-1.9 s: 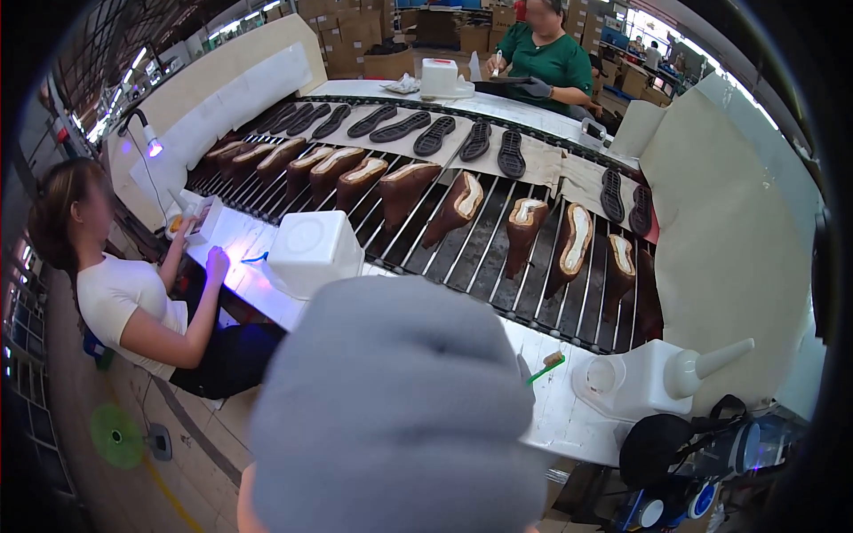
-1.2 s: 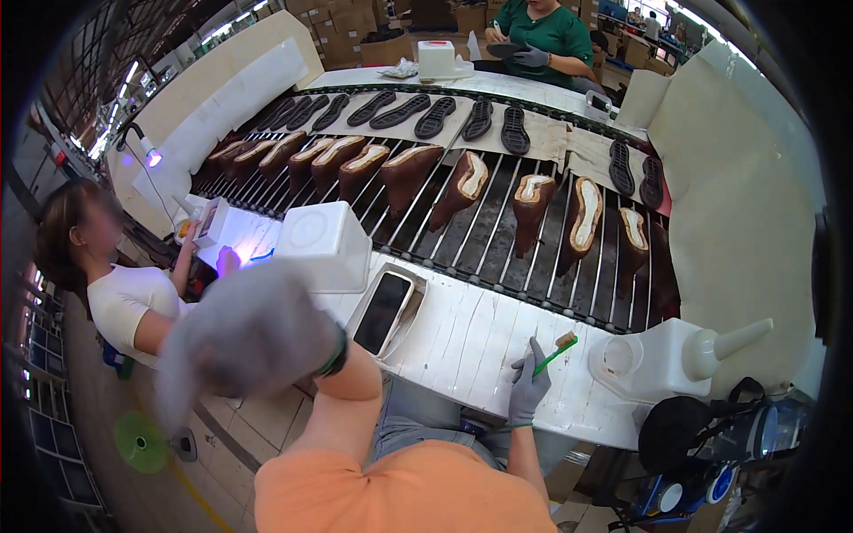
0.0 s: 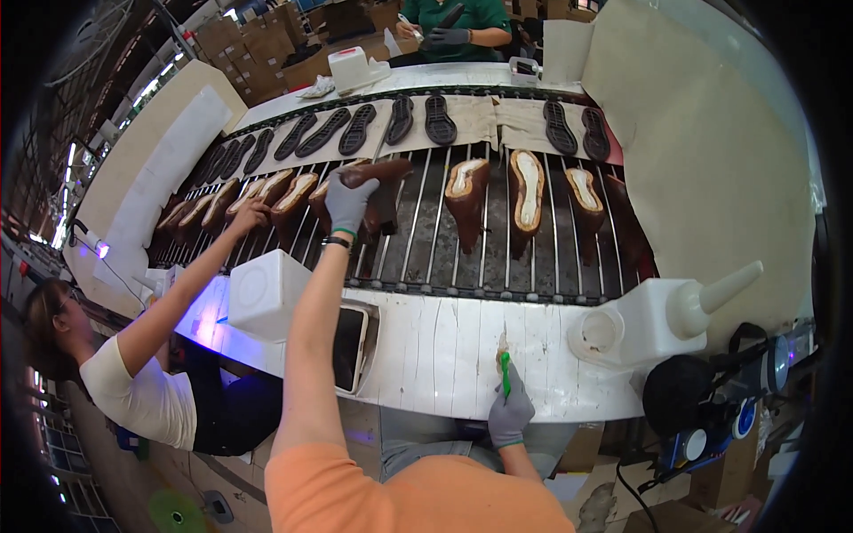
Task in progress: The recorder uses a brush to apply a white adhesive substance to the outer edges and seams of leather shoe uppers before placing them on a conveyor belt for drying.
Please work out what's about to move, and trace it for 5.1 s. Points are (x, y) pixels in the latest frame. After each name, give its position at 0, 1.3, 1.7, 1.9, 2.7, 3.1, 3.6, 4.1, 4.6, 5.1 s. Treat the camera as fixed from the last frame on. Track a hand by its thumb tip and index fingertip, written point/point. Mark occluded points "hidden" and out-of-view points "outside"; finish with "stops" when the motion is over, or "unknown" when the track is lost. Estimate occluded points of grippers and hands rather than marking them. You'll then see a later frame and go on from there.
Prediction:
brown leather ankle boot upper: (378, 189) (481, 342) (487, 343) stops
green toothbrush: (505, 374) (573, 363) (564, 353) (564, 360) (564, 359) (568, 358) (573, 360) (575, 366) (565, 367) (566, 366)
left hand: (379, 183)/(354, 170) (510, 390)/(506, 352) (508, 358)/(481, 312) (492, 361)/(480, 326) (431, 376)/(413, 350) (449, 359)/(445, 340) (451, 359)/(449, 340) (469, 349)/(458, 325) (547, 444)/(565, 432) (550, 442)/(567, 433)
right hand: (505, 383)/(513, 362) (567, 381)/(573, 367) (562, 374)/(568, 360) (560, 381)/(566, 367) (560, 376)/(571, 362) (564, 377)/(574, 363) (568, 377)/(576, 366) (575, 363)/(574, 357) (550, 373)/(544, 368) (554, 370)/(550, 362)

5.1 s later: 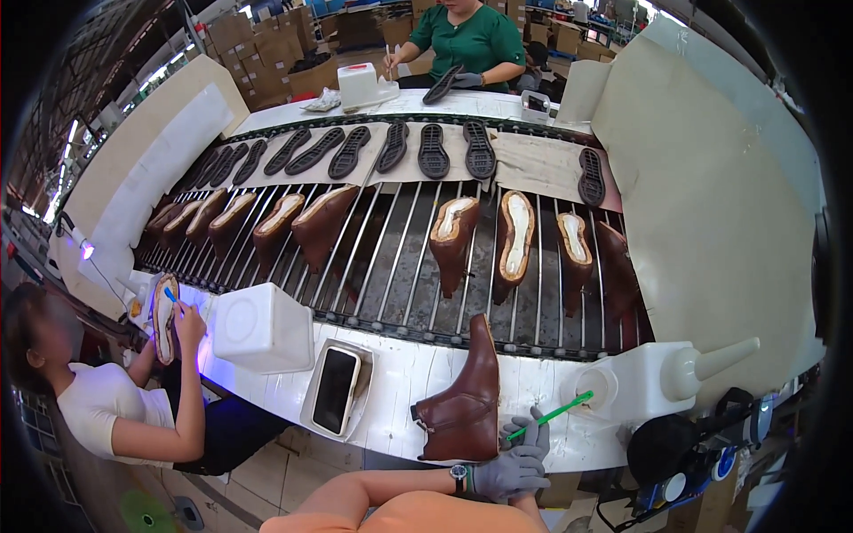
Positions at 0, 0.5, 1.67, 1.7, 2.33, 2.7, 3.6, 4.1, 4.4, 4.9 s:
brown leather ankle boot upper: (468, 398) (468, 398) (468, 398) (468, 398) (481, 402) (481, 396) (401, 399) (420, 417) (421, 414) (455, 431)
green toothbrush: (549, 416) (553, 414) (567, 411) (560, 416) (560, 416) (560, 416) (614, 403) (604, 409) (606, 404) (596, 411)
left hand: (528, 489)/(546, 481) (533, 485)/(548, 479) (548, 527)/(562, 510) (548, 523)/(562, 505) (490, 388)/(471, 368) (494, 381)/(477, 368) (432, 415)/(418, 393) (443, 438)/(422, 406) (445, 443)/(427, 411) (451, 425)/(469, 403)
right hand: (536, 421)/(533, 410) (545, 418)/(548, 403) (532, 427)/(546, 407) (509, 420)/(515, 401) (569, 434)/(577, 427) (563, 409)/(564, 401) (611, 412)/(618, 409) (604, 412)/(609, 415) (607, 410)/(612, 415) (604, 410)/(596, 405)

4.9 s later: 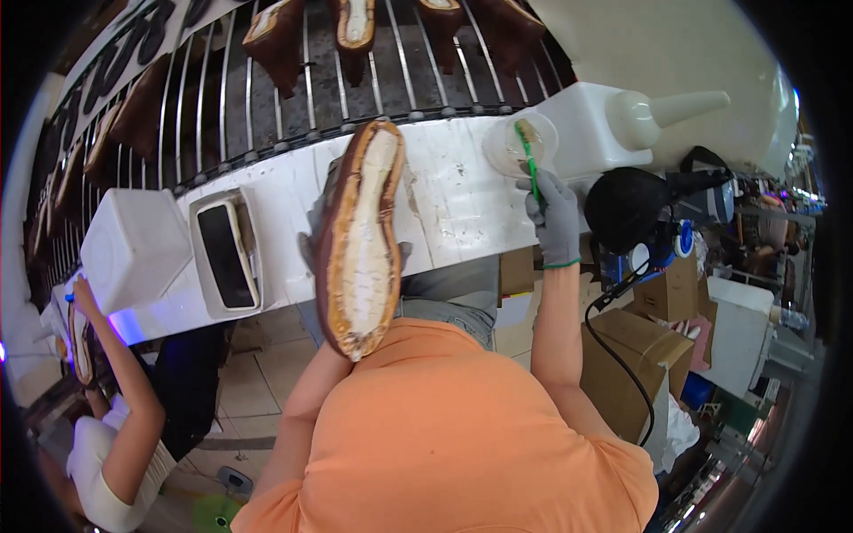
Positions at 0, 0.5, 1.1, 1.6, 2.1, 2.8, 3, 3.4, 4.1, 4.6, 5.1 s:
brown leather ankle boot upper: (361, 240) (393, 234) (397, 234) (391, 236) (394, 237) (389, 236) (387, 233) (383, 233) (388, 236) (383, 208) (396, 190)
green toothbrush: (532, 168) (413, 283) (408, 264) (415, 176) (430, 200) (423, 231) (411, 262) (403, 328) (410, 270) (467, 195) (480, 150)
left hand: (350, 234)/(366, 200) (346, 225)/(364, 210) (396, 239)/(359, 210) (421, 241)/(358, 227) (418, 242)/(372, 230) (418, 239)/(361, 225) (408, 233)/(362, 211) (405, 232)/(364, 190) (408, 248)/(377, 178) (403, 275)/(397, 167) (407, 254)/(412, 171)
right hand: (540, 172)/(526, 167) (449, 286)/(433, 262) (445, 279)/(431, 253) (449, 194)/(441, 179) (459, 202)/(452, 187) (456, 242)/(444, 224) (456, 268)/(439, 246) (456, 287)/(438, 272) (458, 266)/(442, 241) (496, 210)/(482, 180) (500, 179)/(492, 149)

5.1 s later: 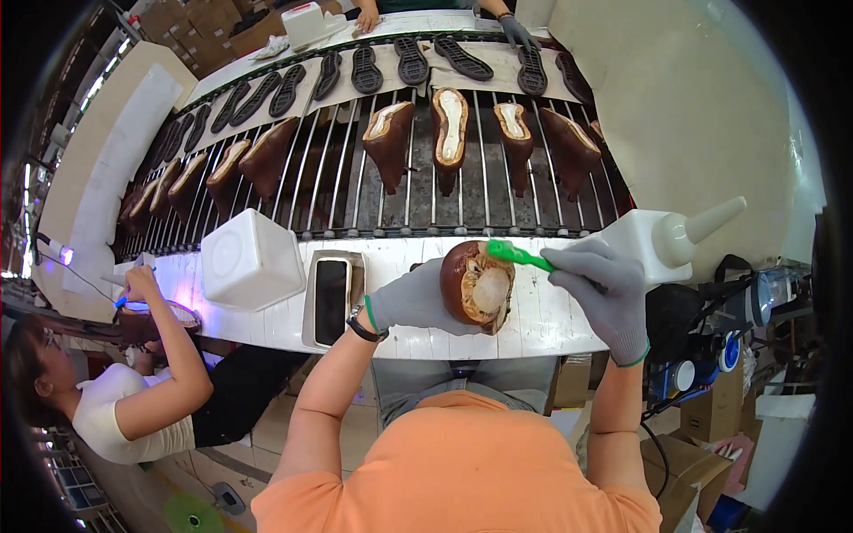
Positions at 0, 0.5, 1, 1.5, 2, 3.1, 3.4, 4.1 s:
brown leather ankle boot upper: (477, 285) (474, 275) (456, 258) (449, 248) (448, 254) (451, 296) stops
green toothbrush: (528, 259) (513, 236) (494, 236) (461, 226) (538, 295) (551, 310) stops
left hand: (477, 333)/(491, 273) (473, 317)/(490, 258) (457, 298)/(469, 233) (450, 282)/(457, 225) (439, 262)/(437, 240) (442, 263)/(438, 263) stops
right hand: (548, 283)/(544, 262) (541, 252)/(534, 230) (521, 247)/(516, 234) (489, 236)/(484, 221) (541, 309)/(534, 304) (552, 325)/(540, 316) stops

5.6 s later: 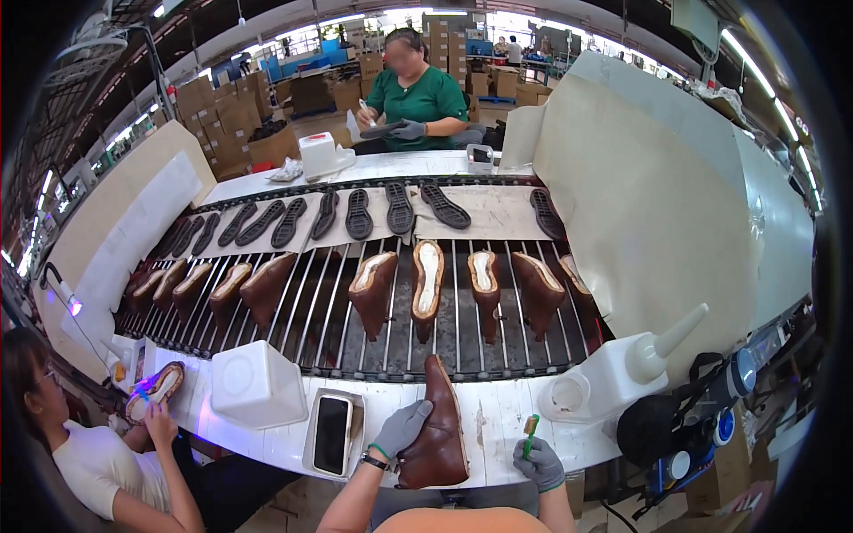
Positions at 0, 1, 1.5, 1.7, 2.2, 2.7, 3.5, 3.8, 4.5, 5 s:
brown leather ankle boot upper: (437, 430) (430, 432) (433, 431) (432, 432) (436, 433) (414, 428) (410, 433) (447, 435) (462, 432) (461, 426)
green toothbrush: (528, 440) (522, 435) (525, 432) (526, 434) (568, 409) (571, 410) (569, 394) (507, 421) (498, 395) (490, 342)
left hand: (425, 407)/(426, 408) (421, 405)/(420, 405) (425, 403)/(422, 402) (423, 405)/(421, 404) (445, 419)/(425, 417) (419, 414)/(419, 393) (387, 424)/(405, 409) (421, 416)/(439, 403) (461, 441)/(450, 397) (471, 450)/(440, 388)
right hand: (529, 454)/(516, 448) (526, 451)/(514, 443) (529, 447)/(517, 441) (528, 447)/(517, 441) (567, 431)/(569, 423) (577, 422)/(581, 423) (575, 407)/(564, 404) (523, 430)/(516, 417) (516, 406)/(510, 390) (512, 359)/(508, 345)

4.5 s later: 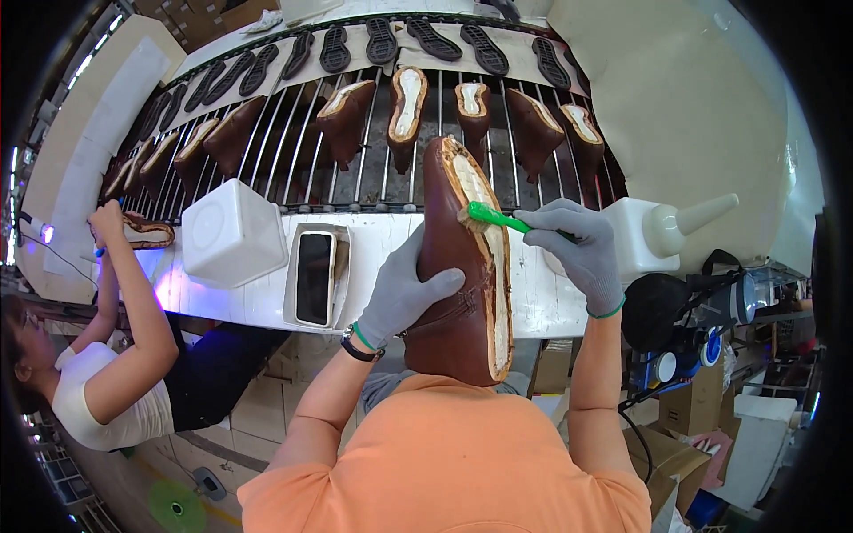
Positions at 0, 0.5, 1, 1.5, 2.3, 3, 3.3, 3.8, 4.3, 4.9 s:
brown leather ankle boot upper: (461, 264) (460, 258) (455, 262) (444, 258) (440, 250) (443, 253) (438, 253) (441, 256) (441, 265) (455, 310)
green toothbrush: (508, 221) (502, 153) (509, 181) (508, 250) (507, 250) (481, 199) (496, 239) (496, 245) (512, 282) (507, 278)
left hand: (461, 274)/(448, 221) (470, 290)/(436, 210) (454, 275)/(454, 223) (434, 242)/(439, 214) (413, 222)/(423, 205) (423, 225)/(421, 202) (416, 222)/(420, 205) (411, 220)/(422, 210) (411, 215)/(429, 219) (454, 252)/(481, 260)
right hand: (529, 239)/(523, 216) (528, 178)/(523, 161) (538, 193)/(528, 179) (536, 253)/(523, 236) (537, 248)/(529, 240) (509, 212)/(502, 201) (520, 236)/(512, 227) (523, 246)/(514, 236) (537, 279)/(525, 268) (531, 272)/(512, 260)

